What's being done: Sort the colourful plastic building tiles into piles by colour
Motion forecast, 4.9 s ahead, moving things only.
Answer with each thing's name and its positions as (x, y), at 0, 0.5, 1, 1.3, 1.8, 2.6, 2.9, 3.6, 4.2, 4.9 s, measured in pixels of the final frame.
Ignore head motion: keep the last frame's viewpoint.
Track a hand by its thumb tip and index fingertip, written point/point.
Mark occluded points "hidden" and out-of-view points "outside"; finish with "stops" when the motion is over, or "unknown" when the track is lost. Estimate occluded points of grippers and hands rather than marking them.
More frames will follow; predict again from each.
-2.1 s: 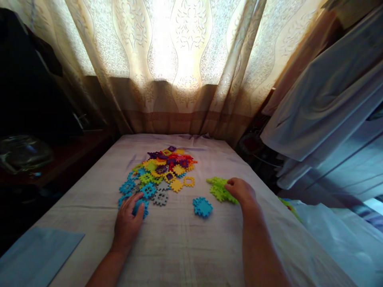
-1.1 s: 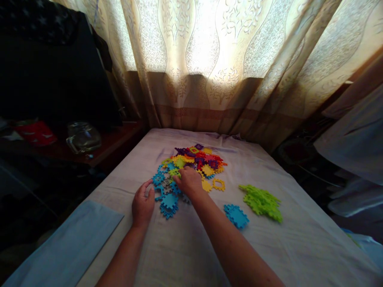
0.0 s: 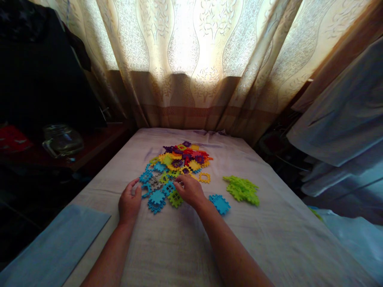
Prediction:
green lattice tile: (175, 199) (175, 199) (179, 198) (223, 180) (226, 180) (228, 183) (228, 183) (228, 183) (228, 183) hidden
green plastic tile: hidden hidden hidden hidden (165, 177) (160, 177) (182, 167) (240, 186) hidden hidden
green frame tile: hidden hidden hidden hidden hidden hidden hidden (175, 172) (177, 173) (208, 167)
right hand: (177, 183)/(176, 183) (191, 192)/(187, 184) (179, 205)/(180, 192) (219, 182)/(224, 176) (222, 180)/(220, 176) (162, 181)/(161, 172) (185, 174)/(184, 167) (239, 186)/(239, 183) (180, 180)/(180, 177) (216, 172)/(213, 174)

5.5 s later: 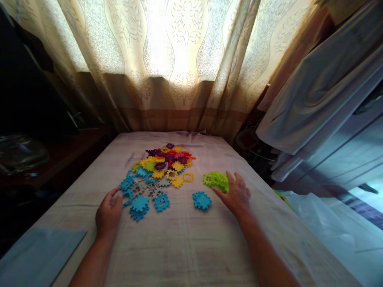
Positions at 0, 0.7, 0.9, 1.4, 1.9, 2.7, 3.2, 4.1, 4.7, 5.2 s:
solid green tile: (150, 165) (150, 165) (150, 165) (147, 166) (149, 165) (217, 168) hidden hidden hidden hidden
green frame tile: hidden (136, 167) (136, 167) (136, 167) (136, 167) (136, 167) (135, 166) (183, 172) (223, 165) hidden
pile of green tiles: (218, 181) (213, 168) stops
left hand: (120, 195)/(119, 189) (120, 195)/(120, 190) (119, 195)/(120, 189) (120, 195)/(121, 189) (120, 195)/(121, 189) (121, 194)/(120, 190) (135, 170)/(135, 167) (181, 168)/(181, 174) (168, 177)/(169, 166) (164, 155)/(163, 155)
right hand: (217, 186)/(228, 173) (207, 173)/(215, 162) (206, 169)/(212, 159) (151, 172)/(149, 162) (150, 170)/(148, 160) (213, 166)/(215, 166) (206, 164)/(204, 164) (185, 169)/(183, 173) (222, 161)/(221, 160) (207, 163)/(204, 162)

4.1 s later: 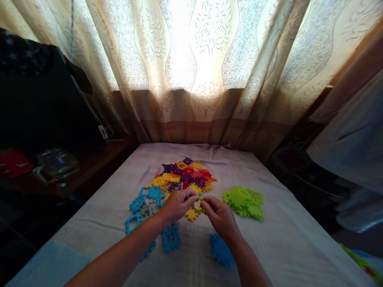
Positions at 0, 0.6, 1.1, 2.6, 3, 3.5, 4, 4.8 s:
green frame tile: (199, 203) (256, 199) hidden hidden hidden hidden hidden hidden
green plastic tile: hidden hidden hidden (210, 195) (245, 199) hidden hidden hidden
pile of green tiles: (244, 202) (244, 202) (244, 202) (244, 202) (244, 202) (241, 192) (240, 175) (241, 178)
left hand: (197, 198)/(197, 204) (182, 201)/(184, 186) (180, 173)/(179, 173) (202, 197)/(205, 190) (158, 219)/(161, 205) (139, 229)/(142, 216) (140, 231)/(144, 217) (149, 229)/(145, 211)
right hand: (201, 201)/(199, 204) (255, 194)/(253, 191) (232, 195)/(228, 191) (219, 197)/(212, 191) (249, 203)/(247, 190) (226, 198)/(240, 182) (229, 179)/(239, 169) (192, 177)/(192, 172)

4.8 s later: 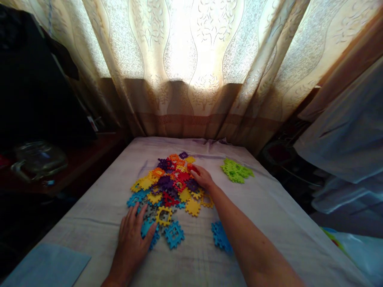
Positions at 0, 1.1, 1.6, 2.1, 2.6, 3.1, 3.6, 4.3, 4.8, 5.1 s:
stack of blue tiles: (221, 236) (233, 200) (241, 207) stops
blue window tile: (174, 234) (174, 234) (174, 234) (180, 232) (247, 202) hidden hidden hidden hidden hidden
solid blue tile: (150, 230) (150, 230) (150, 230) (150, 230) (150, 230) (150, 230) (155, 241) (224, 197) (231, 198) (231, 198)
left hand: (151, 223)/(146, 206) (150, 221)/(147, 206) (151, 225)/(151, 210) (134, 229)/(141, 213) (137, 226)/(137, 212) (135, 228)/(139, 214) (138, 228)/(143, 214) (143, 228)/(143, 214) stops
right hand: (191, 171)/(191, 166) (228, 197)/(228, 191) (198, 247)/(193, 231) (185, 242)/(180, 235) (253, 203)/(252, 200) (226, 210)/(224, 204) (152, 257)/(154, 241) (232, 198)/(230, 198) (227, 199)/(223, 196) (170, 235)/(169, 234)

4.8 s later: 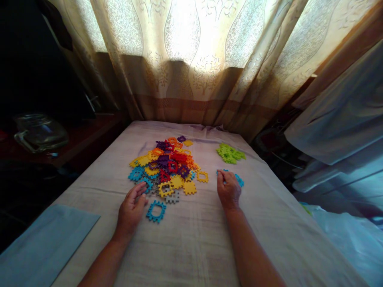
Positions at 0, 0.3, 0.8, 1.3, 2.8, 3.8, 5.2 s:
blue frame tile: (156, 211) (156, 211) (156, 211) (200, 171) hidden hidden hidden
blue lattice tile: hidden (148, 185) (148, 185) (148, 185) (152, 183) (233, 177) hidden
left hand: (146, 194)/(144, 185) (145, 194)/(145, 185) (144, 194)/(144, 185) (145, 193)/(144, 184) (143, 197)/(148, 185) (144, 194)/(145, 185) (151, 179)/(152, 174)
right hand: (220, 173)/(217, 172) (169, 199)/(168, 199) (159, 219)/(161, 213) (207, 172)/(203, 178) (158, 186)/(157, 182) (236, 174)/(236, 170) (187, 180)/(188, 173)

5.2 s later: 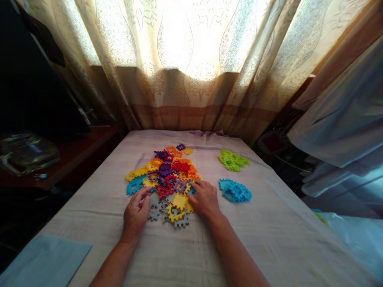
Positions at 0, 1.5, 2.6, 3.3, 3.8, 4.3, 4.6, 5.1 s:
blue plastic tile: (191, 189) (191, 188) (229, 186) hidden hidden hidden hidden hidden
yellow plastic tile: hidden hidden hidden hidden (170, 184) (172, 181) (176, 176) (178, 176)
blue plastic tile: hidden hidden hidden hidden hidden (167, 181) (167, 181) (172, 187)
left hand: (148, 196)/(150, 190) (148, 195)/(149, 189) (136, 193)/(136, 185) (136, 191)/(134, 182) (142, 192)/(145, 195) (140, 190)/(142, 193) stops
right hand: (189, 193)/(189, 185) (190, 193)/(191, 182) (231, 180)/(237, 173) (135, 185)/(141, 173) (180, 187)/(177, 186) (169, 191)/(167, 192) (173, 186)/(171, 184) (172, 184)/(172, 187)

